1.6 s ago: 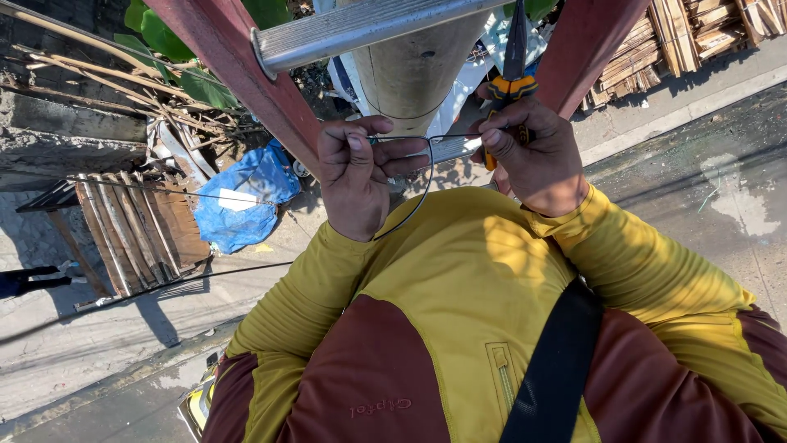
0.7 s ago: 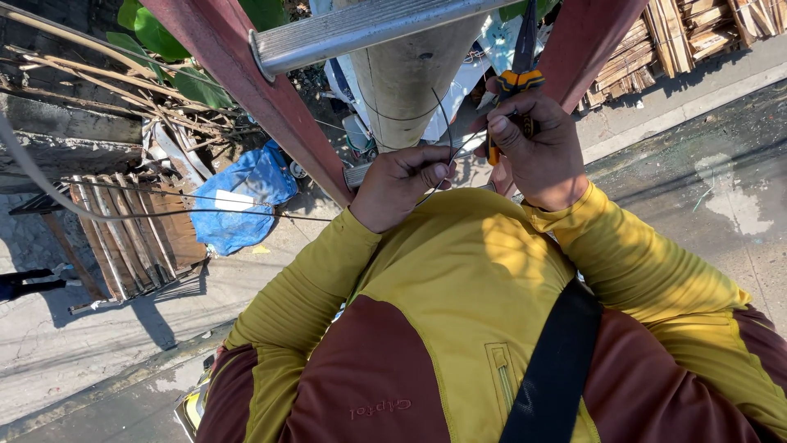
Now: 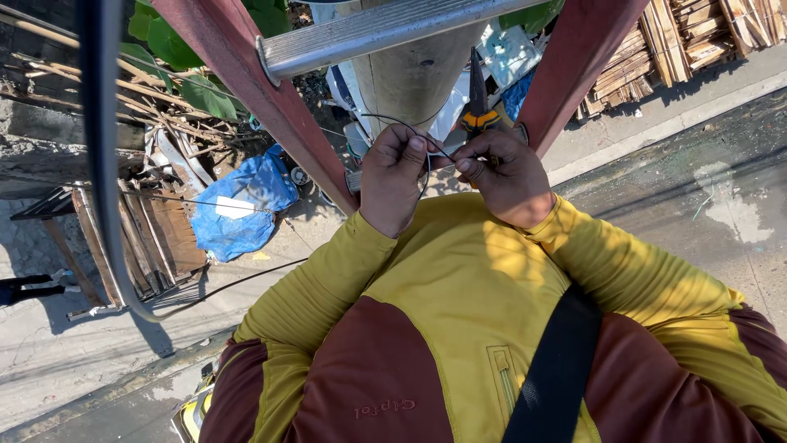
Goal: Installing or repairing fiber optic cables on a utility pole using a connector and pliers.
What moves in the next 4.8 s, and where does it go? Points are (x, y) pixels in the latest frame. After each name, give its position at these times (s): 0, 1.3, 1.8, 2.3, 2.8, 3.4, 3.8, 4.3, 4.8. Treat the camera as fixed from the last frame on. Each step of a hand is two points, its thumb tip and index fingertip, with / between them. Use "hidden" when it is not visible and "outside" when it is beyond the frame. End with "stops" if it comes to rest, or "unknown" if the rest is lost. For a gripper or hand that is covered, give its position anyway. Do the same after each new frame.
needle-nose pliers with orange and black handles: (481, 118) (509, 77) (495, 95) (488, 102) (488, 141) (486, 139) (558, 42) (465, 103) (541, 98)
thin black fiber optic cable: (425, 154) (432, 165) (407, 139) (409, 139) (399, 143) (416, 140) (424, 146) (424, 143) (411, 136)
left hand: (419, 137)/(425, 141) (433, 171)/(429, 170) (405, 146)/(408, 149) (402, 145)/(408, 146) (399, 144)/(388, 137) (415, 152)/(417, 141) (421, 155)/(420, 147) (421, 156)/(422, 146) (412, 149)/(414, 139)
right hand: (463, 163)/(464, 158) (504, 125)/(487, 107) (495, 134)/(489, 127) (476, 142)/(471, 135) (467, 188)/(472, 177) (457, 194)/(458, 175) (539, 99)/(530, 58) (443, 157)/(447, 147) (517, 140)/(561, 80)

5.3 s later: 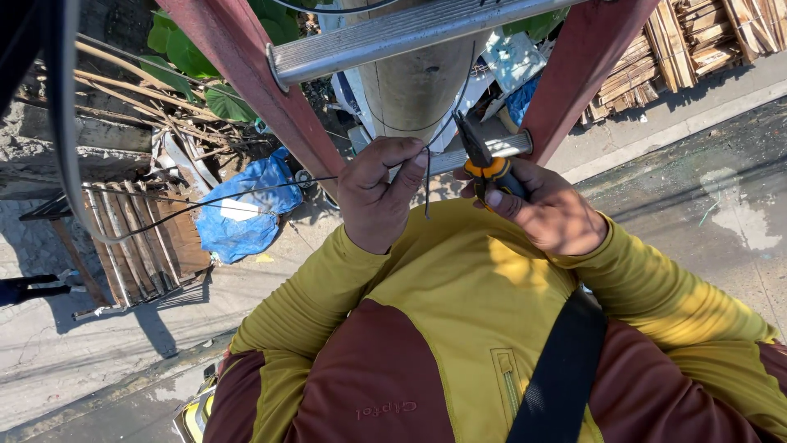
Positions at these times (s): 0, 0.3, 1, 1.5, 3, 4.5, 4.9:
needle-nose pliers with orange and black handles: (487, 167) (481, 184) (472, 190) (474, 190) (468, 188) (478, 185) (477, 185)
thin black fiber optic cable: (425, 148) (420, 165) (430, 180) (436, 181) (444, 188) (420, 172) (431, 173)
left hand: (419, 155)/(416, 144) (417, 162)/(411, 157) (427, 187)/(423, 187) (414, 188)/(427, 182) (439, 193)/(433, 186) (424, 177)/(409, 172) (428, 180)/(420, 171)
right hand: (498, 191)/(476, 171) (495, 204)/(489, 178) (482, 215)/(475, 173) (485, 213)/(472, 177) (472, 216)/(463, 180) (491, 203)/(490, 191) (491, 199)/(492, 189)

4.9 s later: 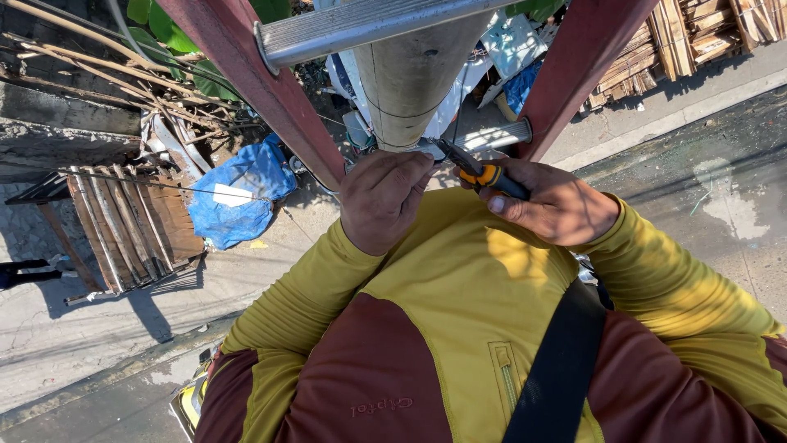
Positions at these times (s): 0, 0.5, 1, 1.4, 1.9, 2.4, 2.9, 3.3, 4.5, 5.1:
needle-nose pliers with orange and black handles: (481, 175) (473, 176) (473, 178) (470, 178) (475, 178) (500, 140) (493, 161) (500, 161) hidden hidden
thin black fiber optic cable: (434, 161) (443, 169) (446, 174) (446, 173) (450, 174) (447, 173) (414, 143) (388, 137) (381, 148) (337, 122)
left hand: (431, 169)/(423, 160) (432, 177)/(434, 167) (441, 184)/(438, 171) (441, 184)/(435, 172) (446, 186)/(437, 175) (444, 183)/(437, 172) (412, 154)/(407, 138) (396, 140)/(388, 130) (380, 150)/(377, 138) (339, 125)/(329, 113)
right hand: (495, 190)/(497, 179) (484, 210)/(476, 164) (484, 206)/(464, 179) (479, 206)/(468, 178) (480, 201)/(477, 167) (502, 164)/(481, 163) (498, 177)/(502, 181) (510, 177)/(496, 162) unknown

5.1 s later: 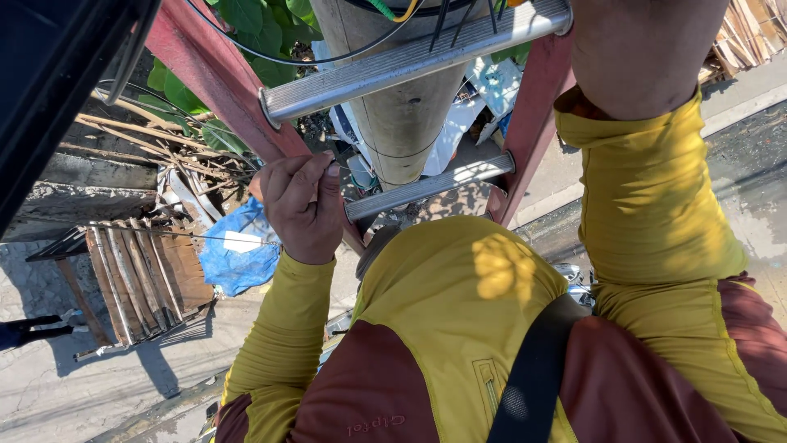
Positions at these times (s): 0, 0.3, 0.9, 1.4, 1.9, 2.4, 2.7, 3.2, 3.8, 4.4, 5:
thin black fiber optic cable: (333, 162) (350, 153) (374, 144) (366, 130) (375, 127) (372, 116) (374, 116) (379, 115) stops
left hand: (335, 165)/(326, 156) (352, 159)/(344, 151) (377, 152)/(371, 140) (371, 142)/(367, 130) (377, 135)/(373, 127) (376, 125)/(372, 117) stops

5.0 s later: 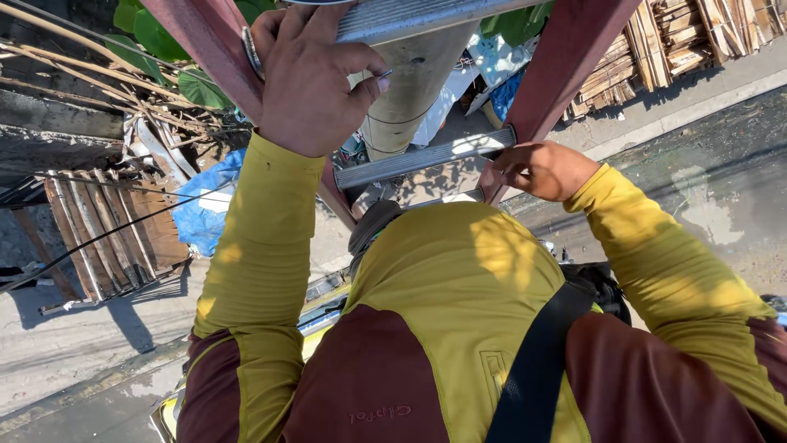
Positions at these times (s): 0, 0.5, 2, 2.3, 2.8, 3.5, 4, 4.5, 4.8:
thin black fiber optic cable: (382, 75) (449, 138) (405, 182) (401, 183) (397, 183) (402, 187) (403, 187) (387, 178) (392, 179)
left hand: (380, 86)/(375, 75) (441, 150)/(446, 132) (392, 218)/(390, 213) (369, 231)/(373, 218) (375, 232)/(383, 217) (383, 214)/(384, 214) (377, 220)/(377, 219) (370, 198)/(372, 193) (372, 200)/(381, 198)
right hand: (508, 184)/(503, 169) (412, 156)/(404, 132) (440, 150)/(433, 158) (428, 165)/(423, 168) (425, 162)/(422, 161) (428, 163)/(426, 163) (430, 160)/(427, 161) (432, 152)/(427, 157) (434, 148)/(428, 153)

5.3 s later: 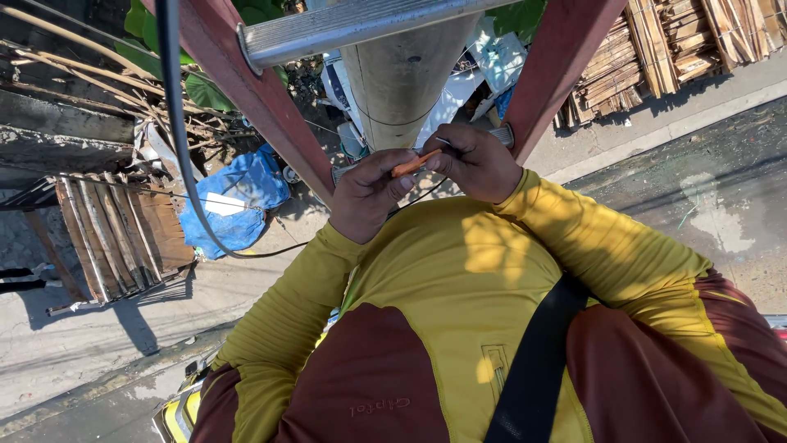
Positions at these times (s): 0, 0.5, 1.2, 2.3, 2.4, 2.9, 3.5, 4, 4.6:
thin black fiber optic cable: (428, 193) (416, 193) (440, 149) (398, 159) (394, 158) (392, 138) (417, 150) (417, 168) (415, 140)
small orange plastic fiber tool: (416, 162) (416, 174) (404, 151) (428, 171) (428, 167) (439, 139) (446, 156) (439, 180) (362, 154)
left hand: (405, 180)/(407, 154) (409, 191)/(419, 163) (380, 143)/(383, 123) (436, 191)/(437, 202) (436, 197)/(437, 206) (395, 147)/(407, 157) (433, 167)/(418, 169) (437, 199)/(438, 146) (342, 144)/(370, 129)
right hand: (430, 162)/(425, 156) (429, 187)/(426, 168) (425, 185)/(428, 162) (439, 175)/(421, 164) (440, 172)/(425, 165) (475, 124)/(466, 115) (457, 136)/(439, 130) (435, 166)/(428, 155) (487, 155)/(469, 147)

